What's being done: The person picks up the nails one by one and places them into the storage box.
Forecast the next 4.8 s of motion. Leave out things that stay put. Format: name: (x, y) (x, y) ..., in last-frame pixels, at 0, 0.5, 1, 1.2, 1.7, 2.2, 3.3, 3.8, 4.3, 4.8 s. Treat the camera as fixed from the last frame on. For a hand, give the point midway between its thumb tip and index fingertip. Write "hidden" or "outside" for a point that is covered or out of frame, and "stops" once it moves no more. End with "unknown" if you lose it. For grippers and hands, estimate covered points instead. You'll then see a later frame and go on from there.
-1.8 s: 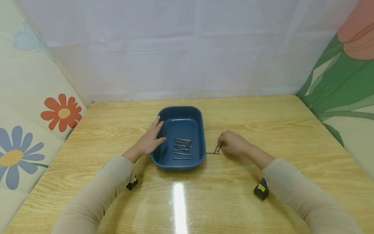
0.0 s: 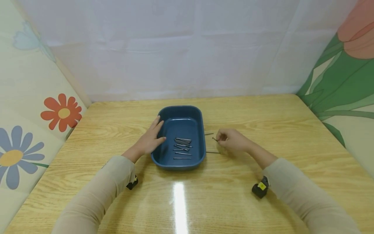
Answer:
dark metal nail: (216, 140) (213, 136) (207, 133) (203, 130) (188, 129) (182, 128) (180, 137) stops
right hand: (222, 142) (218, 139) (211, 136) (207, 134) (192, 132) (184, 130) (181, 132) (181, 125) (188, 123) (199, 120)

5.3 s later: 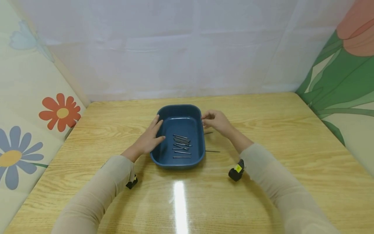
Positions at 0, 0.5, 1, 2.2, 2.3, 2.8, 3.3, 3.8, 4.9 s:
dark metal nail: (208, 133) (208, 133) (207, 134) (208, 132) (208, 132) (209, 125) (203, 122) (189, 118) (180, 134)
right hand: (204, 120) (208, 126) (209, 133) (212, 134) (212, 134) (213, 127) (205, 123) (193, 121) (183, 132)

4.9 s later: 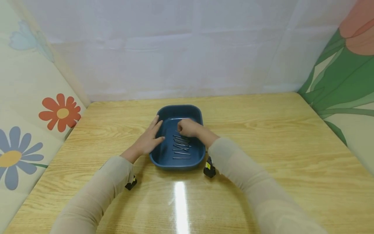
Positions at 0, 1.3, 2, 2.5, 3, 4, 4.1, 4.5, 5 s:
dark metal nail: (213, 152) (213, 152) (213, 152) (213, 152) (210, 151) (209, 141) (209, 138) (201, 134) (188, 131)
right hand: (184, 132) (183, 124) (200, 129) (210, 142) (213, 152) (215, 144) (214, 143) (205, 137) (191, 133)

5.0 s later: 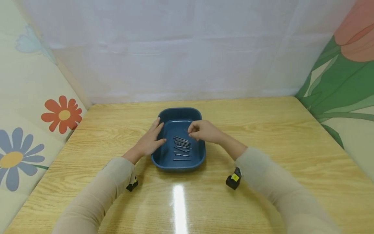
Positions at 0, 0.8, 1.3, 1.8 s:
right hand: (192, 135) (186, 132) stops

